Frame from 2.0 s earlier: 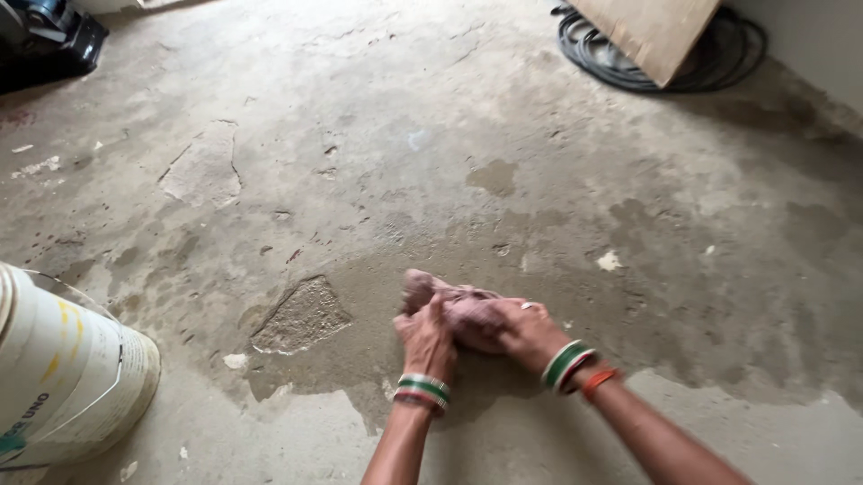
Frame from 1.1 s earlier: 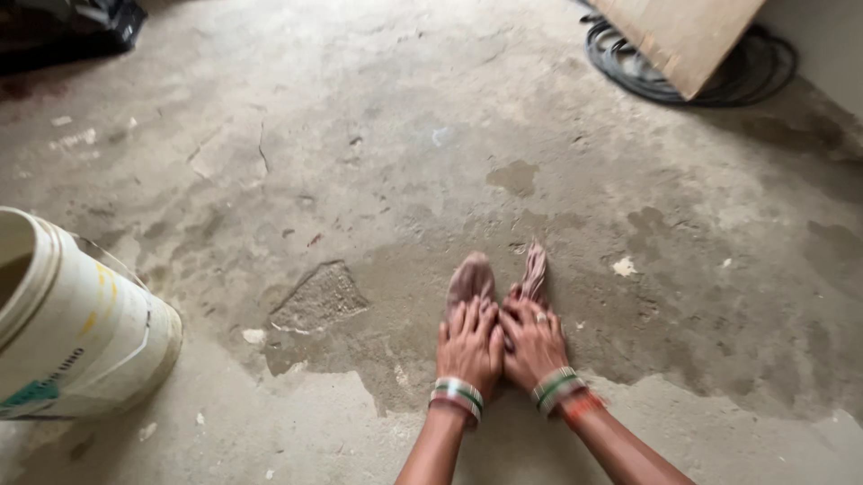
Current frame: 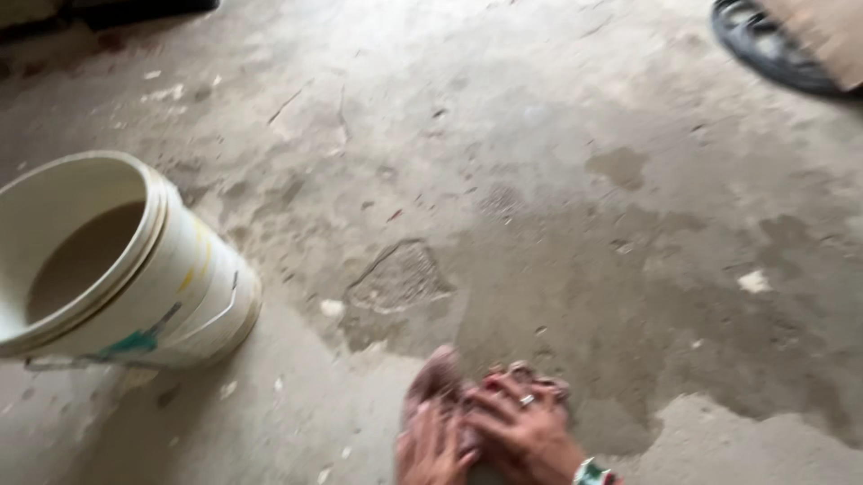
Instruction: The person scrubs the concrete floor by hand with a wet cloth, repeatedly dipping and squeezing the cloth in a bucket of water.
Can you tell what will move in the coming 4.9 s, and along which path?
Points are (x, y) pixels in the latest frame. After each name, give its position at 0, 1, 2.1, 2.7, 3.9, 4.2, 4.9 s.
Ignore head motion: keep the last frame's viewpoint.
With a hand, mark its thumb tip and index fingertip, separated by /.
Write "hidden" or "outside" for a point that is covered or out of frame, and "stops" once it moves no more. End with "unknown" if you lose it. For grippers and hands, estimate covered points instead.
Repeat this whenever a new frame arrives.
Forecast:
pink wet cloth: (469, 404) (419, 391) (643, 378) (484, 372) (629, 382) (617, 273) (358, 341)
left hand: (462, 425)/(453, 381) (421, 434)/(415, 389) (633, 393)/(660, 360) (454, 413)/(464, 369) (625, 395)/(637, 365) (604, 272)/(617, 252) (321, 299)/(324, 277)
right hand: (480, 448)/(464, 415) (440, 421)/(430, 397) (657, 417)/(666, 380) (500, 398)/(491, 378) (647, 412)/(642, 379) (643, 276)/(651, 256) (357, 314)/(377, 295)

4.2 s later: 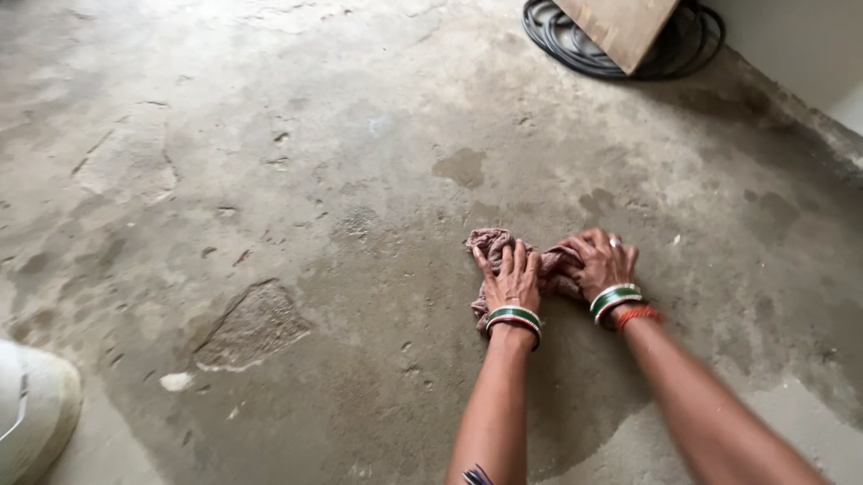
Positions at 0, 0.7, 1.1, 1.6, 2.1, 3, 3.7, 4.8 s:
pink wet cloth: (537, 272) (244, 465) outside (17, 470) outside (56, 444) (8, 461) outside
left hand: (524, 274)/(532, 251) (173, 435)/(177, 399) outside outside outside outside outside/(5, 429) outside
right hand: (561, 270)/(564, 247) (232, 436)/(259, 397) outside outside/(36, 434) outside (92, 406)/(131, 391) outside/(65, 474) outside

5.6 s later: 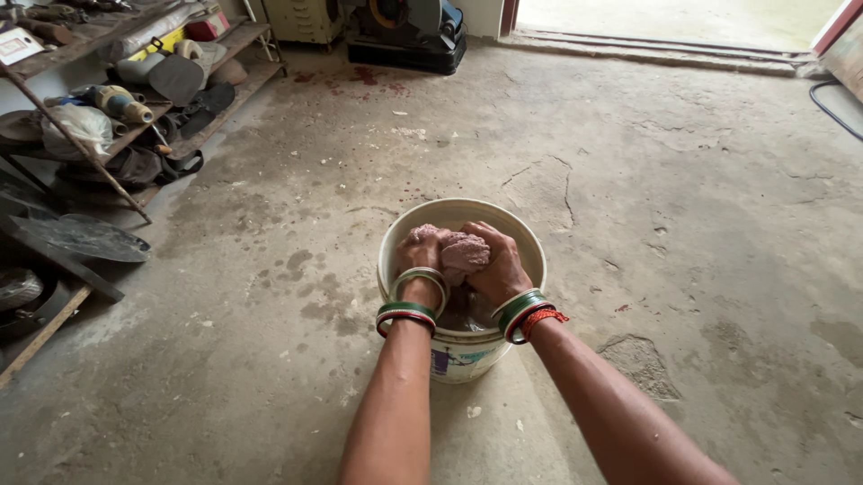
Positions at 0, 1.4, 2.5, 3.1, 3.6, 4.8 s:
pink wet cloth: (456, 253) (478, 240) outside outside outside outside
left hand: (434, 229)/(427, 235) (443, 224)/(427, 230) outside outside outside outside
right hand: (457, 265)/(456, 236) (491, 249)/(476, 238) outside unknown

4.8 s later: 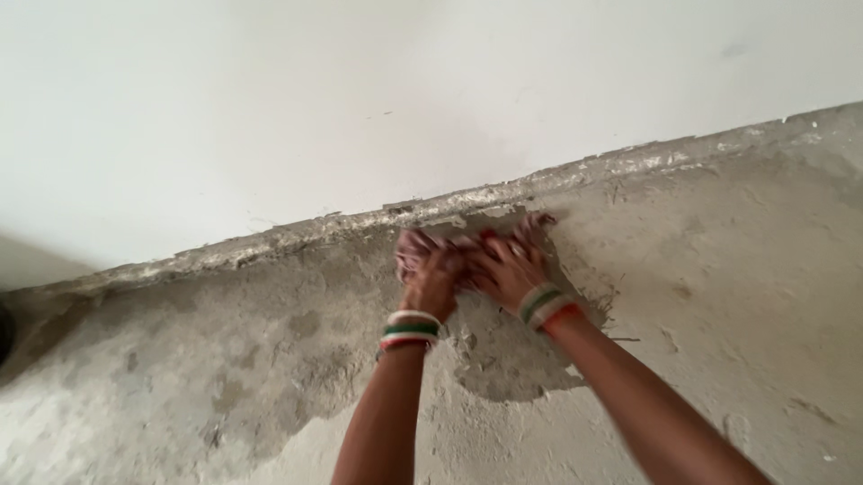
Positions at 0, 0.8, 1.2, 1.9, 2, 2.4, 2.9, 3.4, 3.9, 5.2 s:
pink wet cloth: (465, 256) (527, 202) (485, 278) (405, 282) (400, 284) (392, 459) (344, 350) outside (269, 374) outside
left hand: (441, 280)/(471, 251) (530, 239)/(523, 197) (458, 319)/(491, 288) (403, 309)/(397, 272) (403, 310)/(395, 270) (367, 437)/(374, 395) (341, 389)/(332, 348) outside (278, 403)/(256, 368) outside
right hand: (473, 281)/(470, 250) (547, 212)/(536, 193) (518, 309)/(504, 288) (424, 286)/(401, 264) (420, 283)/(402, 262) outside/(395, 441) (362, 346)/(336, 332) outside (285, 367)/(255, 357) outside

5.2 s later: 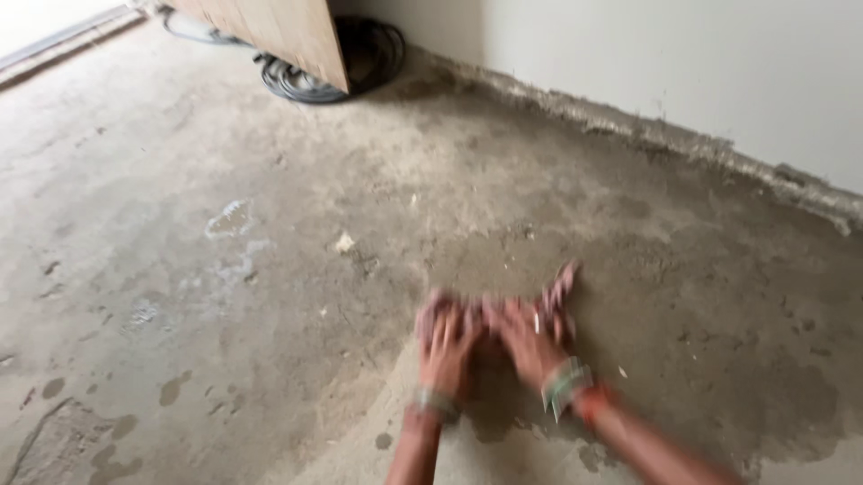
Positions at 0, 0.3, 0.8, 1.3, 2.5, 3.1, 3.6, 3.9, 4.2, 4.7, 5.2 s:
pink wet cloth: (488, 318) (420, 391) (391, 326) (640, 377) (843, 395) outside outside outside outside outside outside
left hand: (467, 353)/(478, 314) (400, 436)/(405, 388) (382, 364)/(382, 325) (594, 398)/(630, 367) (794, 401)/(839, 383) (856, 470)/outside outside outside outside outside outside
right hand: (517, 337)/(486, 310) (453, 410)/(411, 382) (419, 334)/(390, 314) (680, 407)/(650, 376) outside outside outside outside outside outside outside

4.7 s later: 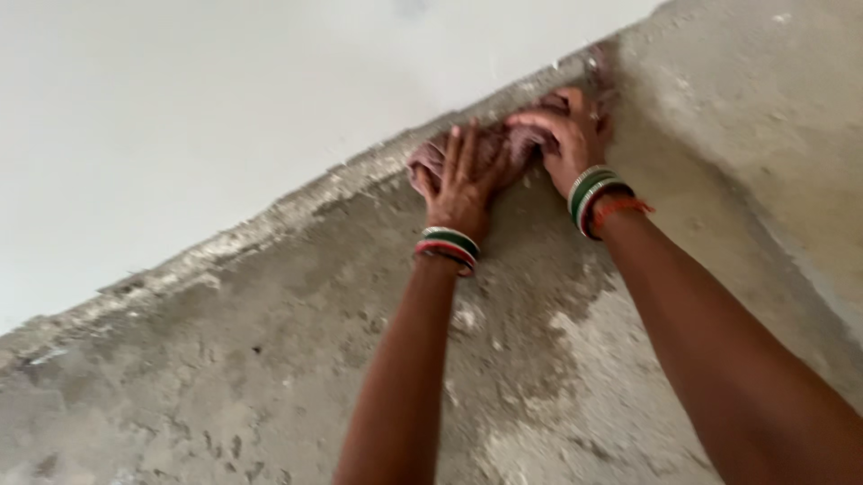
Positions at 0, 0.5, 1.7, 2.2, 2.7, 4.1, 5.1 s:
pink wet cloth: (510, 145) (511, 254) hidden hidden hidden hidden hidden
left hand: (463, 199)/(509, 154) (474, 311)/(523, 257) unknown
right hand: (560, 159)/(522, 129) (568, 253)/(529, 231) unknown

